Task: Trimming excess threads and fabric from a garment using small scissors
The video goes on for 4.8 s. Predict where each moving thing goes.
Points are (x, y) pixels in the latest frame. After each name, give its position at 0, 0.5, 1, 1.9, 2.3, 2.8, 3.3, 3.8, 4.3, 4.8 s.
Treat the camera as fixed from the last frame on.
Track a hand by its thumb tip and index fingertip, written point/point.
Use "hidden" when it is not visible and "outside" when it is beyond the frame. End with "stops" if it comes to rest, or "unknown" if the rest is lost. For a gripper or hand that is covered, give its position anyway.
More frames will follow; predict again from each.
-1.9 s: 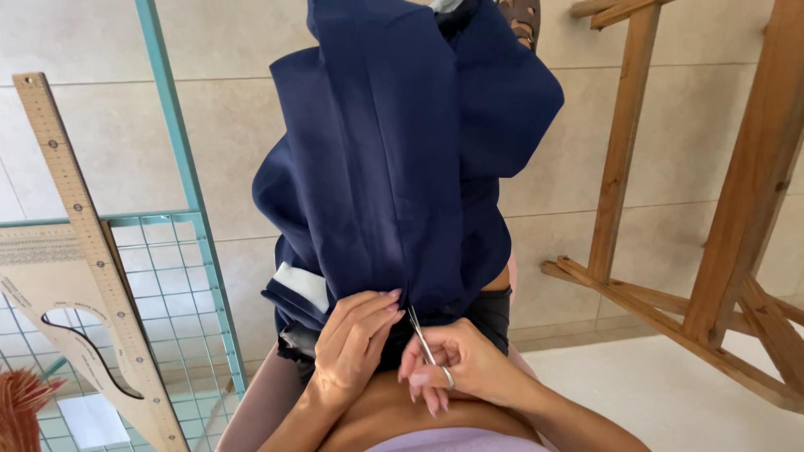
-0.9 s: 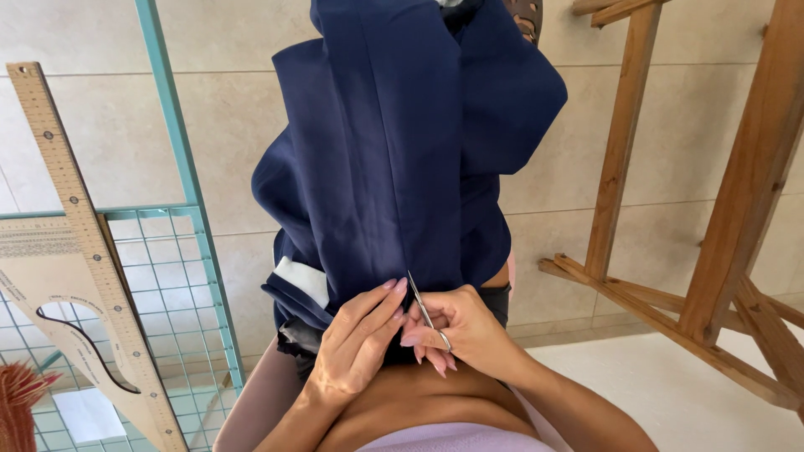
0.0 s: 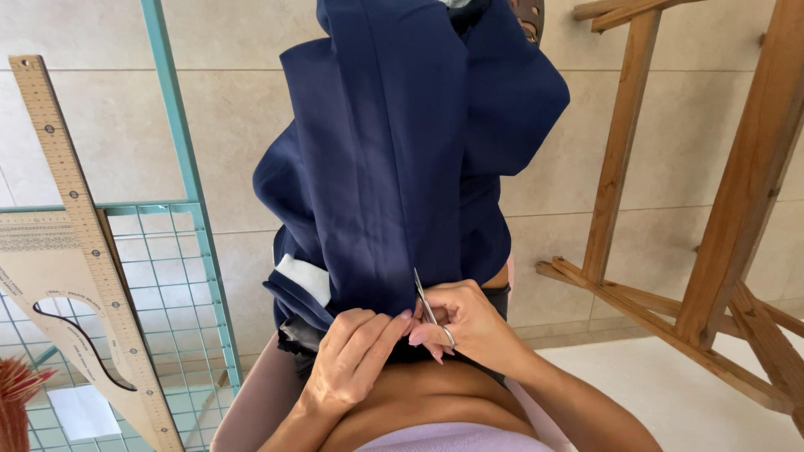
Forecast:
small silver scissors: (430, 310) (429, 306) (429, 298) (430, 292) (430, 289) (432, 283) (429, 276) (428, 266) (427, 259) (425, 248)
left hand: (400, 329)/(400, 315) (404, 332)/(403, 315) (401, 331)/(404, 321) (405, 335)/(412, 324) (406, 339)/(416, 323) (406, 338)/(419, 324) stops
right hand: (401, 339)/(419, 339) (399, 335)/(431, 334) (402, 325)/(434, 329) (402, 317)/(441, 320) (400, 311)/(438, 321) (400, 306)/(442, 313) (398, 300)/(441, 303) (399, 292)/(439, 293) (398, 286)/(435, 290) (394, 276)/(439, 282)

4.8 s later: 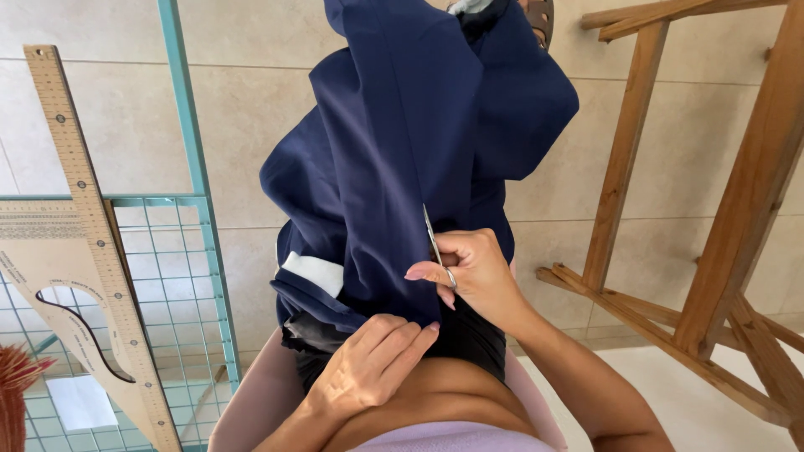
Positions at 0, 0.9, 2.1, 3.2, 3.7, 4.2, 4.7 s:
small silver scissors: (435, 247) (433, 232) (432, 209) (441, 208) (473, 207) (471, 258) (526, 258)
navy blue garment: (406, 171) (406, 171) (405, 170) (403, 152) (403, 150) (401, 163) (398, 165)
left hand: (418, 336)/(432, 324) (418, 335)/(434, 324) (419, 338)/(437, 326) (320, 276)/(311, 240) (384, 215)/(399, 166) (415, 263)/(410, 219) (411, 228)/(414, 213)
right hand: (404, 274)/(447, 281) (400, 255)/(448, 260) (398, 232)/(440, 249) (403, 198)/(443, 182) (451, 190)/(459, 190) (455, 252)/(457, 245) (472, 268)/(474, 246)

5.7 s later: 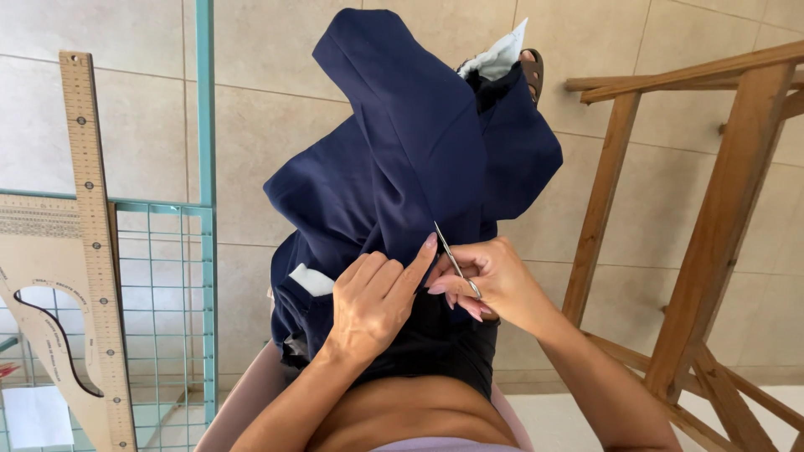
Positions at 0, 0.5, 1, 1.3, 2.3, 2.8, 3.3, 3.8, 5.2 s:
small silver scissors: (455, 262) (456, 253) (456, 252) (455, 251) (455, 245) (455, 241) (455, 237) (457, 228) (447, 213)
navy blue garment: (407, 195) (399, 196) (395, 195) (393, 196) stops
left hand: (413, 265)/(436, 244) (404, 271)/(437, 250) (407, 272)/(436, 254) (406, 272)/(436, 253) (410, 273)/(435, 261) (410, 277)/(433, 273) (407, 281)/(442, 272) (411, 285)/(449, 266) (426, 286)/(455, 267)
right hand: (433, 289)/(440, 290) (430, 280)/(442, 282) (431, 277)/(442, 279) (429, 276)/(441, 279) (431, 275)/(453, 279) (430, 269)/(452, 275) (433, 266)/(458, 272) (434, 258)/(461, 264) (420, 249)/(485, 245)

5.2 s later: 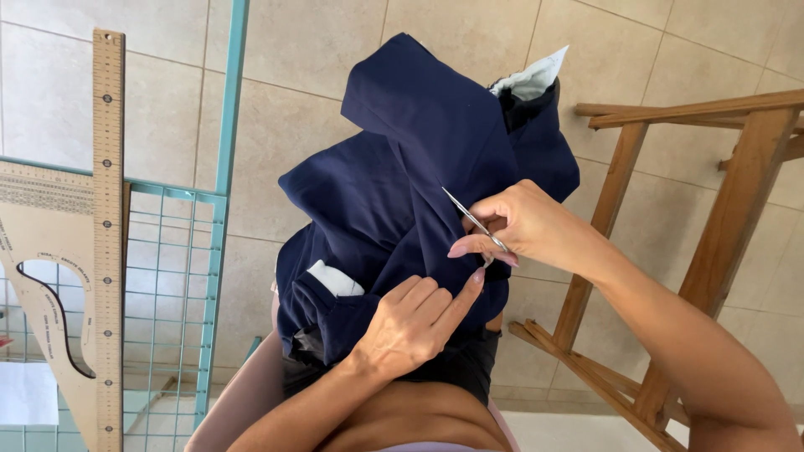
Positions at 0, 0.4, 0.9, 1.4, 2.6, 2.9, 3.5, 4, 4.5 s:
small silver scissors: (475, 221) (472, 218) (546, 293) (531, 316) (491, 279) (492, 279) (482, 265) (476, 262) (470, 234)
navy blue garment: (421, 205) (420, 207) (437, 229) (468, 256) (425, 207) (417, 205) (409, 205) (403, 208) (394, 214)
left hand: (449, 291)/(479, 274) (469, 300)/(485, 273) (403, 203)/(371, 171) (494, 131)/outside (454, 256)/(450, 254) (452, 257)/(448, 254) (450, 260)/(447, 259) (446, 266)/(447, 258) (373, 137)/(365, 137)
right hand: (444, 254)/(509, 255) (451, 243)/(472, 247) (507, 314)/(549, 333) (494, 317)/(520, 319) (466, 308)/(477, 316) (464, 308)/(476, 314) (455, 295)/(477, 305) (447, 292)/(487, 303) (445, 258)/(464, 268)

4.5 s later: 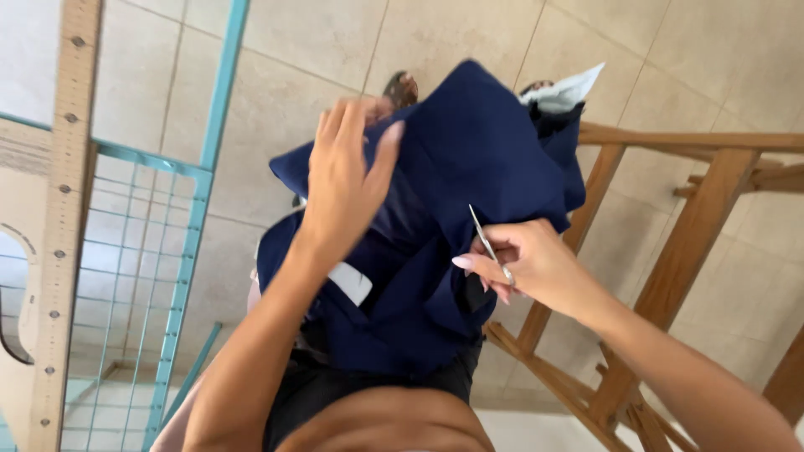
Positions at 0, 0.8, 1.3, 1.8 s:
small silver scissors: (487, 245) (592, 347) (532, 362) (486, 320)
navy blue garment: (417, 217) (514, 271) (510, 268) (459, 242)
left hand: (406, 135)/(395, 133) (533, 327)/(563, 200) (487, 292)/(494, 232) (370, 243)/(394, 245)
right hand: (460, 267)/(477, 278) (563, 407)/(549, 355) (499, 397)/(494, 363) (452, 345)/(468, 326)

